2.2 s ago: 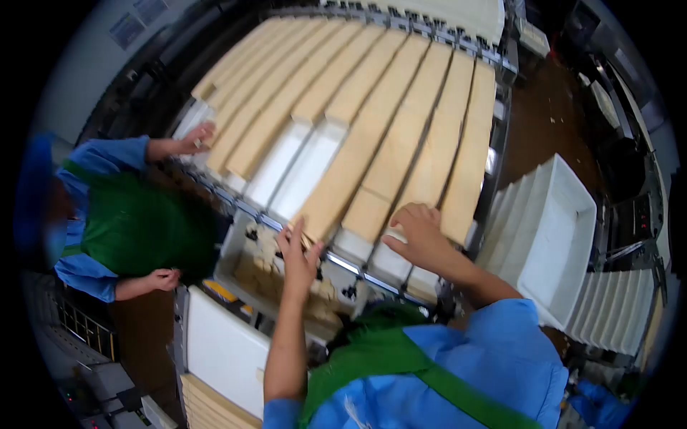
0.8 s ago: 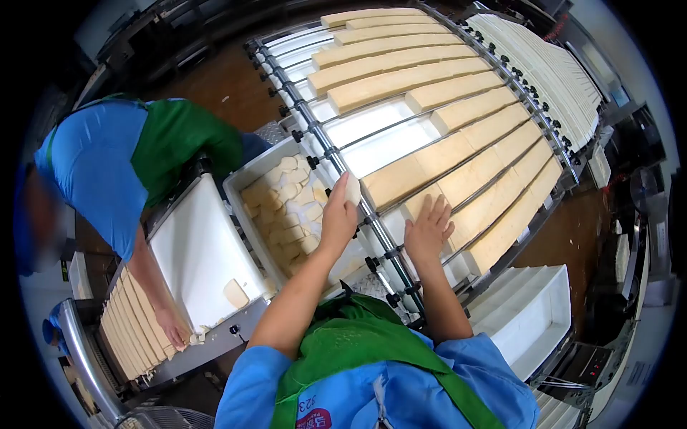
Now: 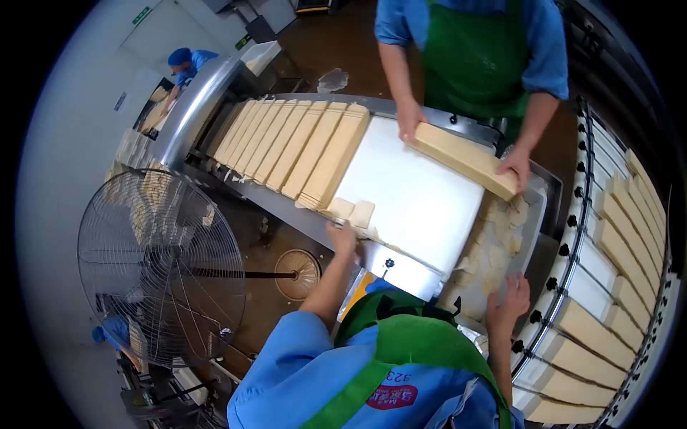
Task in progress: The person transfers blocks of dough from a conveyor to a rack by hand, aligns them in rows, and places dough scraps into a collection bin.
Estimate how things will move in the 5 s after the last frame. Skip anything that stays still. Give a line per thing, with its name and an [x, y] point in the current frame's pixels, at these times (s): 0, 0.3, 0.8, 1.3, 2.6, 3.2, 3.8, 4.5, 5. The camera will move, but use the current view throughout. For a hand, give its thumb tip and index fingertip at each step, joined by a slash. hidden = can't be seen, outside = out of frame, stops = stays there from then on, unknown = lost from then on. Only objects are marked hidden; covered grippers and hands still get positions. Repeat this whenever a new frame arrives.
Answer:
long dough block: [338, 157] [338, 157] [332, 146] [338, 149] [586, 286] [596, 298] [602, 305] stops
long dough block: [315, 150] [315, 150] [315, 150] [315, 150] [315, 150] [315, 150] [315, 150] [352, 161] [356, 166]
left hand: [345, 221]/[332, 222] [394, 233]/[392, 230] [328, 204]/[306, 190] [333, 205]/[313, 189] [565, 287]/[585, 264] [522, 247]/[522, 222] [408, 240]/[398, 238] [337, 216]/[309, 194] [335, 212]/[316, 193]
right hand: [498, 293]/[515, 275] [449, 253]/[459, 232] [380, 171]/[395, 153] [346, 121]/[361, 111] [607, 302]/[611, 311] [592, 284]/[607, 285] [460, 272]/[453, 273] [419, 181]/[436, 168] [350, 119]/[366, 105]

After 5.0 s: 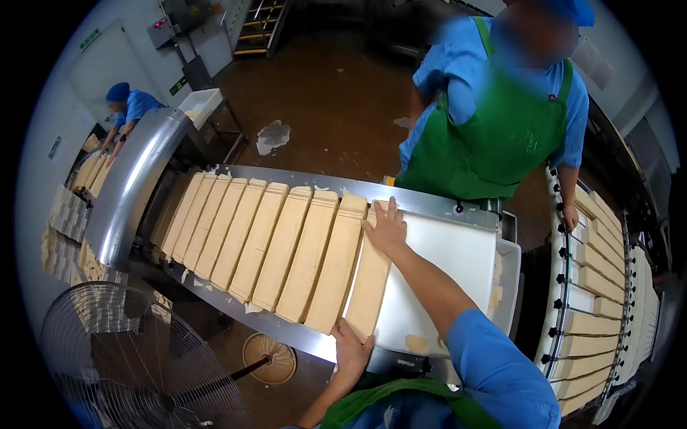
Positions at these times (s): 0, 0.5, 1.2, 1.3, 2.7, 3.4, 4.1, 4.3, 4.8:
long dough block: [370, 275] [388, 280] [523, 302] [544, 300] [591, 325] stops
long dough block: [308, 255] [308, 255] [308, 255] [308, 255] [308, 255] [347, 260] [355, 266] [378, 274] [495, 310]
left hand: [372, 338]/[341, 319] [379, 340]/[355, 317] [492, 326]/[499, 296] [520, 322]/[532, 296] [520, 348]/[522, 330] [351, 324]/[321, 314] [362, 322]/[328, 308] [373, 328]/[346, 310] [472, 337]/[480, 311]
right hand: [365, 223]/[379, 202] [399, 234]/[415, 216] [559, 290]/[569, 297] [574, 294]/[581, 301] [566, 339]/[567, 341] [469, 327]/[470, 326] [354, 223]/[367, 203] [394, 233]/[414, 214] [539, 305]/[552, 311]

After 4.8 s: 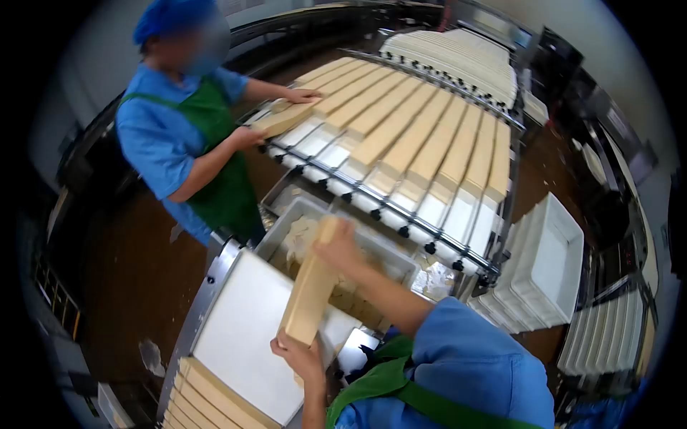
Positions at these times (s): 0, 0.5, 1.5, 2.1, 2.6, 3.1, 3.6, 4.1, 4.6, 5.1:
long dough block: [312, 284] [492, 232] [503, 210] [497, 221] [501, 213] [502, 210] [493, 218] [498, 204] [490, 204] [483, 211]
rounded dough scrap: hidden hidden hidden hidden hidden hidden [293, 421] [293, 421] [288, 407] [304, 366]
left hand: [310, 338]/[280, 328] [458, 304]/[468, 292] [463, 263]/[459, 258] [334, 336]/[305, 341] [354, 333]/[347, 325] [377, 315]/[375, 311] [375, 313]/[370, 312] [364, 316]/[362, 312] [304, 400]/[291, 400] [319, 378]/[309, 363]
right hand: [316, 245]/[339, 221] [485, 207]/[495, 207] [488, 258]/[490, 247] [480, 255]/[499, 238] [478, 261]/[497, 238] [476, 261]/[495, 240] [477, 254]/[489, 243] [472, 253]/[472, 238] [473, 251]/[474, 232] [471, 249]/[475, 228]

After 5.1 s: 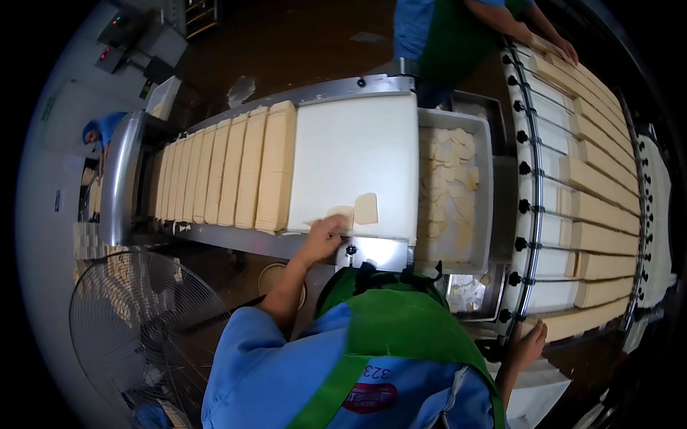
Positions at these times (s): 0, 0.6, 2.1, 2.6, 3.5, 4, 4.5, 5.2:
long dough block: [251, 167] [251, 167] [272, 169] [275, 164] [376, 161] [521, 293] [558, 298] [572, 297]
left hand: [335, 236]/[345, 219] [353, 220]/[334, 224] [258, 226]/[249, 222] [280, 218]/[253, 208] [335, 201]/[321, 174] [489, 306]/[518, 284] [526, 305]/[550, 300] [433, 234]/[433, 210]
right hand: [522, 325]/[543, 320] [522, 324]/[542, 320] [312, 240]/[312, 237] [265, 155]/[270, 129] [396, 130]/[435, 124] [572, 291]/[570, 299] [564, 296]/[572, 287] [532, 291]/[534, 282]

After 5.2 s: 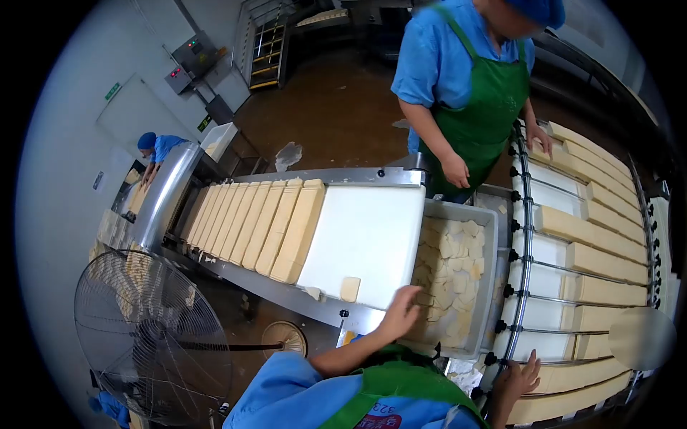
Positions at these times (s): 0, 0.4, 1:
long dough block: [558, 376] [572, 374] [572, 374]
long dough block: [299, 231] [308, 230] [323, 239]
left hand: [416, 308]/[418, 287] [300, 267]/[273, 265] [297, 276]/[274, 265]
right hand: [510, 369]/[513, 361] [585, 283]/[591, 276] [313, 205]/[323, 188]

